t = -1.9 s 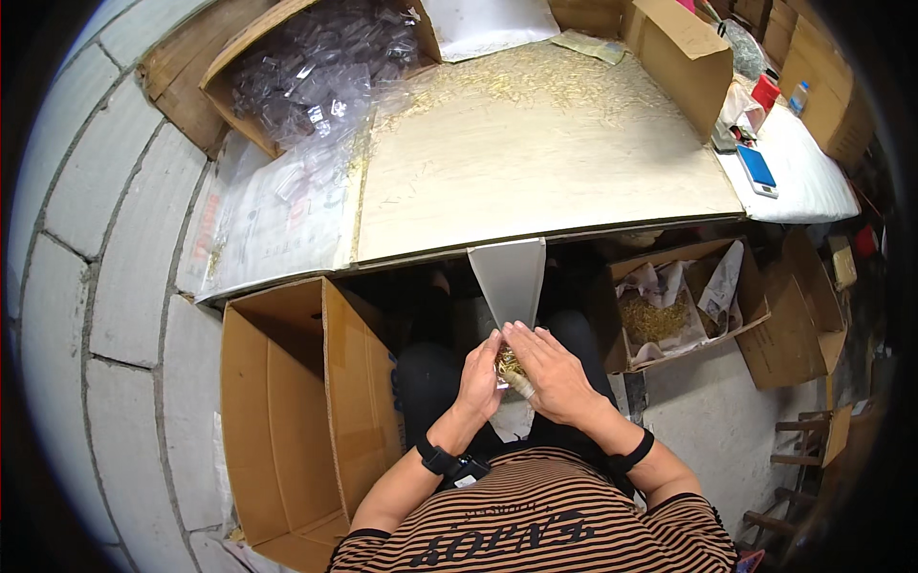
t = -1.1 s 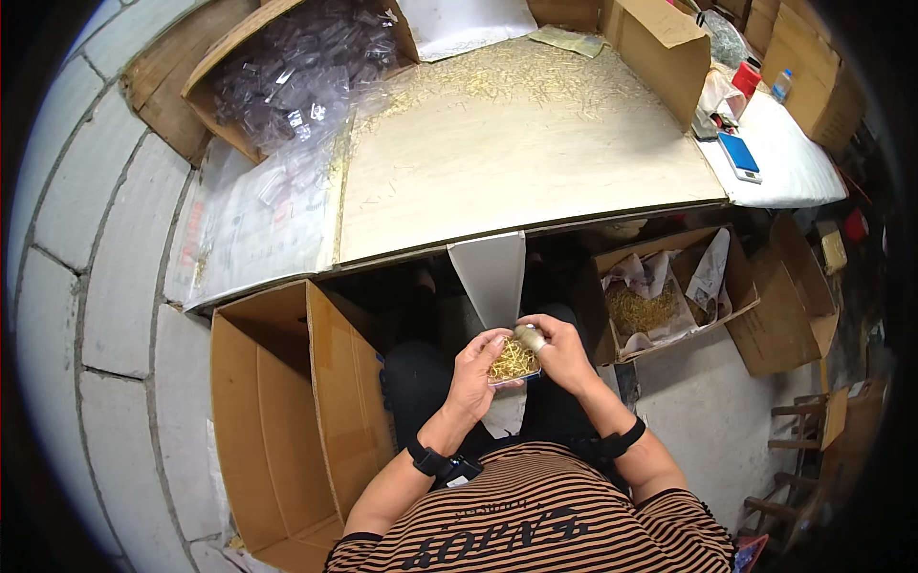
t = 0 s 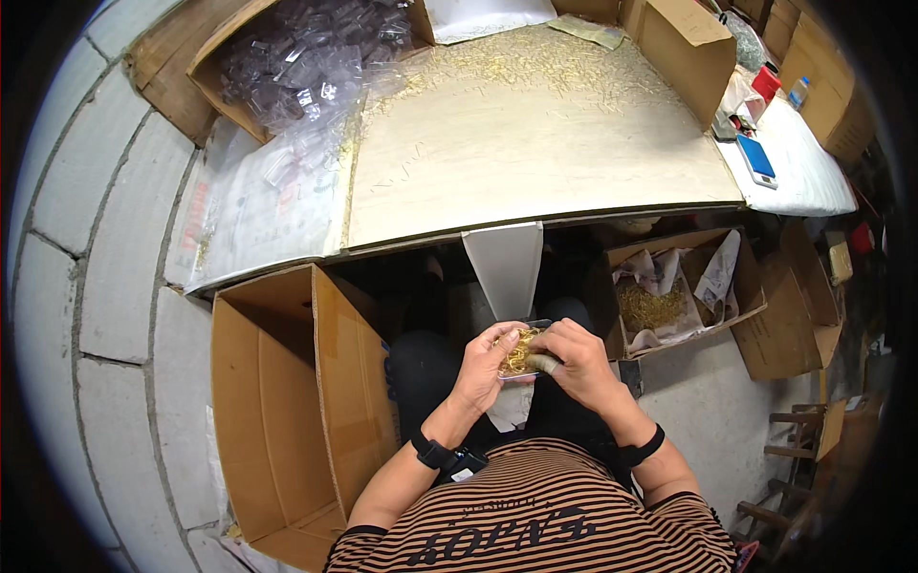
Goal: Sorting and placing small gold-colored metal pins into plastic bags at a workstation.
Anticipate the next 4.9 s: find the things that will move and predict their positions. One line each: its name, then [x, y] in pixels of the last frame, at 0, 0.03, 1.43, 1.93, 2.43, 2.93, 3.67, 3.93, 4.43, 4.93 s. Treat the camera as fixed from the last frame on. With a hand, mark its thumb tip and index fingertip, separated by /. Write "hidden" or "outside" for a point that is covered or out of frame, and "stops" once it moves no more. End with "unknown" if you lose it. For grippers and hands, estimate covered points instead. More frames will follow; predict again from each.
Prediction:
small clear plastic tray: [522, 351] [522, 351] [522, 339] [523, 337] [416, 297] [307, 330] [339, 311] [393, 289] [535, 269] [539, 303]
left hand: [511, 330]/[523, 329] [510, 329]/[523, 328] [502, 319]/[519, 316] [500, 315]/[520, 315] [373, 276]/[410, 271] [295, 341]/[302, 309] [336, 325]/[333, 289] [390, 308]/[385, 272] [533, 289]/[543, 268] [539, 324]/[558, 311]
right hand: [538, 362]/[535, 348] [539, 361]/[536, 345] [545, 345]/[544, 298] [545, 320]/[549, 319] [518, 304]/[511, 282] [369, 342]/[363, 287] [360, 300]/[371, 286] [411, 302]/[428, 272] [529, 322]/[535, 280] [548, 355]/[555, 322]

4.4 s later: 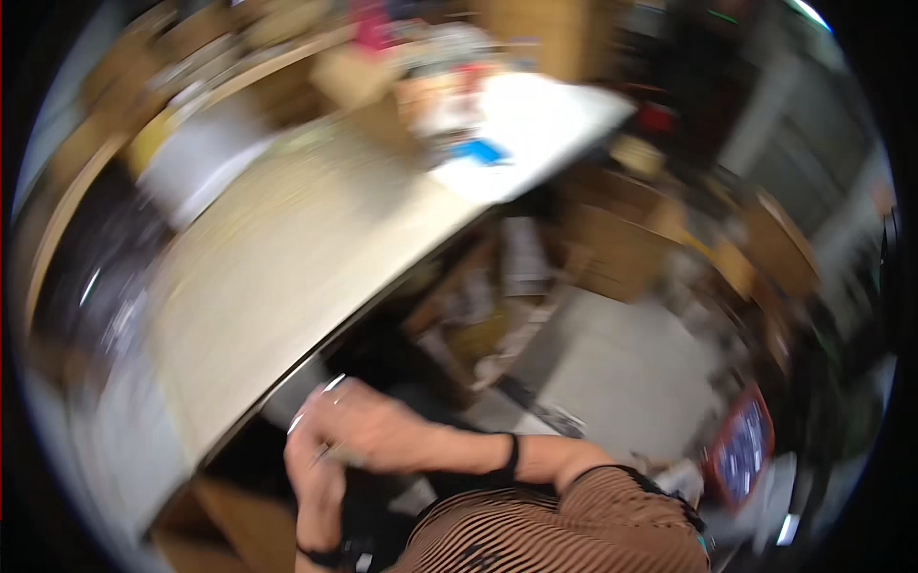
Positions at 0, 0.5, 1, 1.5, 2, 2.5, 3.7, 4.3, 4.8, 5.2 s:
small clear plastic tray: [317, 405] [341, 425] [364, 443] [345, 443] [199, 508] [291, 551] hidden hidden hidden hidden
small clear plastic tray: hidden hidden hidden hidden hidden hidden [121, 410] [135, 428] [148, 436] [154, 418]
left hand: [328, 419]/[328, 396] [360, 436]/[369, 415] [332, 433]/[351, 420] [311, 444]/[328, 429] [174, 522]/[184, 497] [288, 564]/[286, 558] [132, 447]/[135, 447] [135, 430]/[131, 432] [158, 441]/[152, 437] [166, 419]/[161, 417]
right hand: [337, 447]/[318, 416] [379, 457]/[363, 431] [389, 464]/[357, 426] [377, 452]/[358, 400] [340, 424]/[324, 394] [303, 356]/[282, 326] [238, 299]/[235, 271] [295, 307]/[283, 286] [290, 332]/[280, 303] [289, 333]/[280, 300]

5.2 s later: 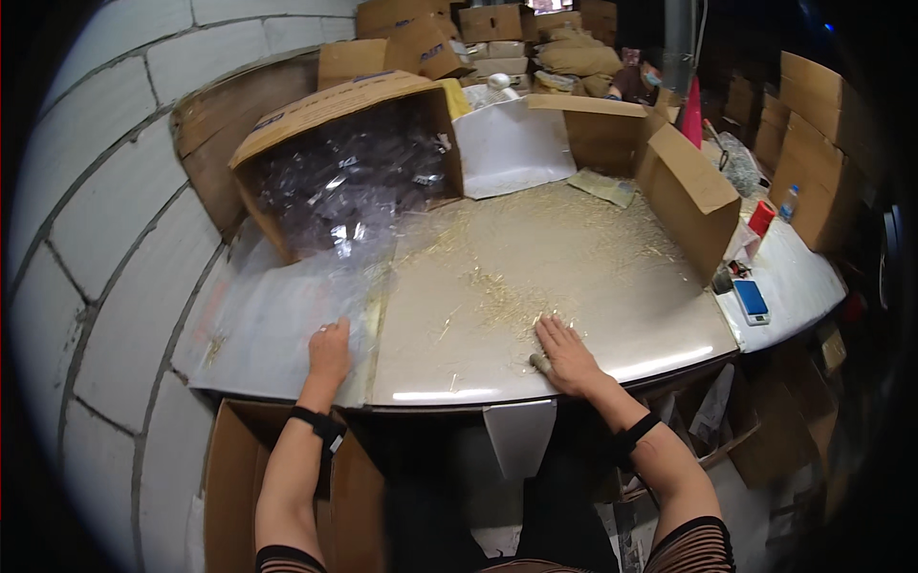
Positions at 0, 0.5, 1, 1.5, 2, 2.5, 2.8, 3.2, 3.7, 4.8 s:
small clear plastic tray: [333, 328] [444, 456] [504, 494] [520, 485] [512, 493] [492, 510] [500, 512] [496, 502] [501, 500] [468, 501]
left hand: [344, 338]/[341, 332] [427, 444]/[432, 435] [484, 473]/[499, 475] [496, 464]/[514, 462] [490, 473]/[509, 477] [472, 482]/[496, 488] [478, 484]/[502, 492] [472, 483]/[493, 480] [502, 515]/[497, 480] [444, 488]/[463, 486]
right hand: [533, 358]/[541, 324] [519, 334]/[523, 309] [494, 336]/[498, 308] [553, 430]/[534, 404] [563, 483]/[546, 468] [516, 514]/[498, 499] [508, 490]/[501, 473] [519, 491]/[509, 476] [514, 478]/[513, 474] [417, 373]/[408, 351]

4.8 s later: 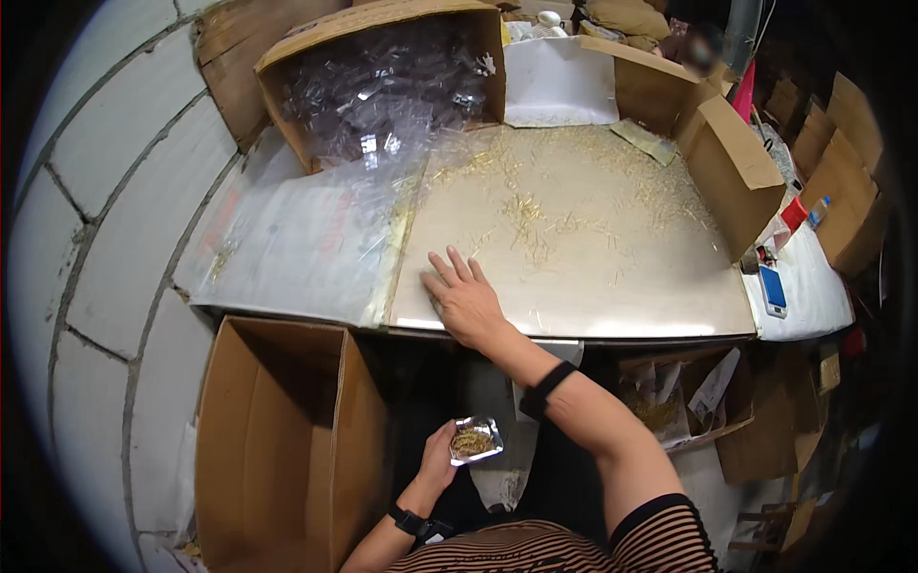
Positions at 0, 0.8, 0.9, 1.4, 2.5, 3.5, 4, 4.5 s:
small clear plastic tray: [475, 440] [514, 438] [517, 435] [526, 433] [523, 447] [527, 450] [523, 440] [514, 441]
left hand: [451, 423]/[470, 423] [496, 416]/[509, 419] [501, 414]/[514, 417] [506, 407]/[521, 408] [499, 418]/[520, 423] [500, 422]/[528, 424] [500, 414]/[520, 415] [495, 413]/[510, 409]
right hand: [442, 295]/[436, 270] [530, 279]/[541, 248] [533, 291]/[543, 258] [529, 315]/[531, 287] [527, 469]/[523, 441] [541, 446]/[541, 428] [562, 440]/[569, 410] [509, 468]/[524, 414]

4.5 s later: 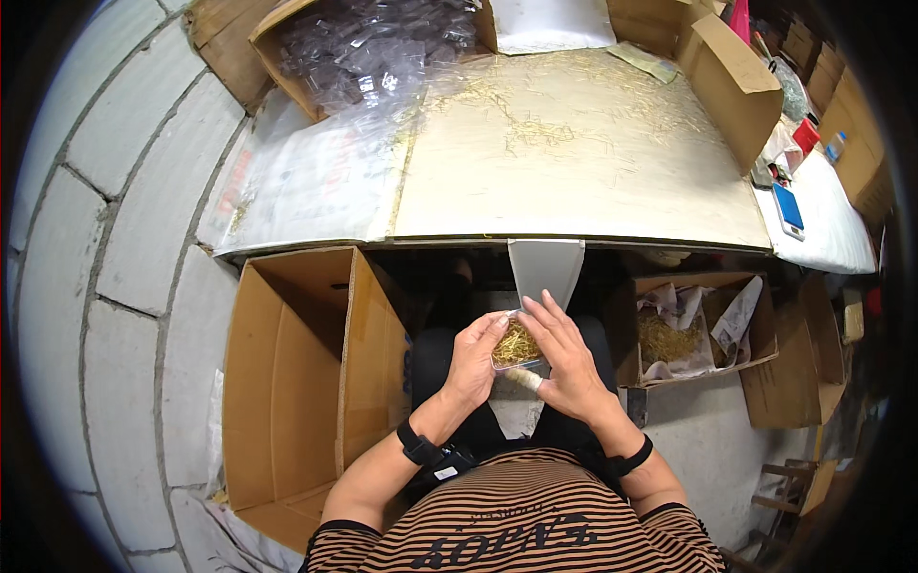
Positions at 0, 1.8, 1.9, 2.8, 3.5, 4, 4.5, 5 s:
small clear plastic tray: [516, 342] [421, 381] [410, 396] hidden hidden hidden hidden hidden
small clear plastic tray: hidden hidden hidden [387, 185] [539, 356] [534, 354] [535, 354] [529, 349]
left hand: [498, 317]/[515, 314] [403, 387]/[408, 380] [398, 386]/[404, 381] [401, 182]/[396, 184] [528, 329]/[544, 336] [522, 325]/[541, 331] [530, 338]/[542, 338] [532, 336]/[539, 334]
right hand: [514, 374]/[524, 312] [582, 268]/[575, 238] [583, 264]/[579, 236] [519, 179]/[526, 150] [533, 241]/[529, 210] [563, 353]/[546, 325] [524, 141]/[515, 130] [514, 176]/[520, 145]

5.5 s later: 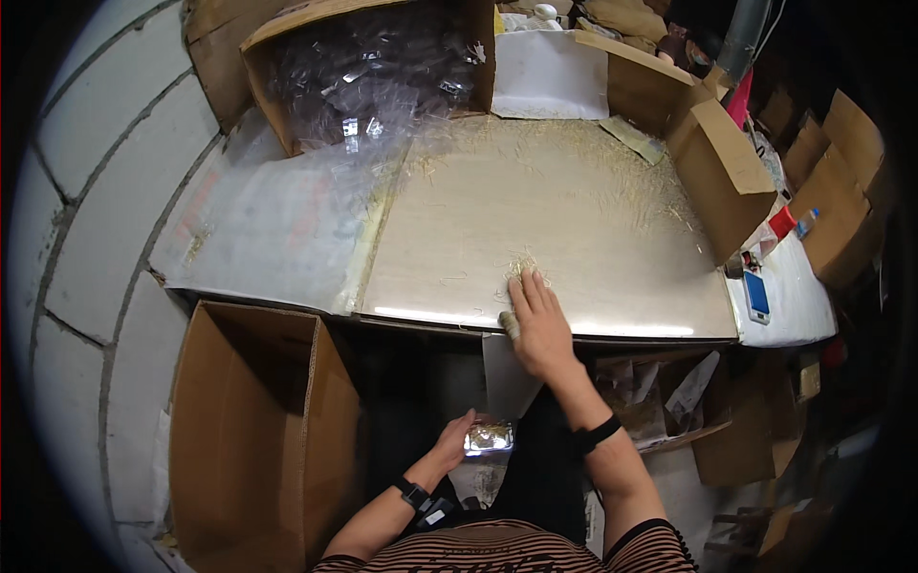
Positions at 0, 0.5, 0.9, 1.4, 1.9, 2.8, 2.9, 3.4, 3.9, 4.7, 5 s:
small clear plastic tray: [489, 437] [503, 431] [489, 447] [498, 458] [489, 447] [509, 452] [511, 451] [494, 444] [498, 451] [486, 454] [489, 426]
left hand: [472, 410]/[492, 419] [489, 405]/[508, 413] [479, 422]/[497, 432] [489, 423]/[509, 438] [482, 418]/[500, 422] [501, 434]/[515, 431] [503, 434]/[516, 430] [482, 413]/[499, 415] [489, 417]/[506, 417] [472, 410]/[499, 405] [481, 410]/[494, 403]
right hand: [512, 315]/[520, 280] [569, 422]/[563, 394] [538, 452]/[532, 432] [513, 458]/[511, 432] [497, 473]/[501, 437] [531, 422]/[527, 414] [537, 419]/[534, 410] [505, 463]/[499, 427] [490, 432]/[497, 390] [471, 438]/[475, 385] [564, 402]/[558, 386]

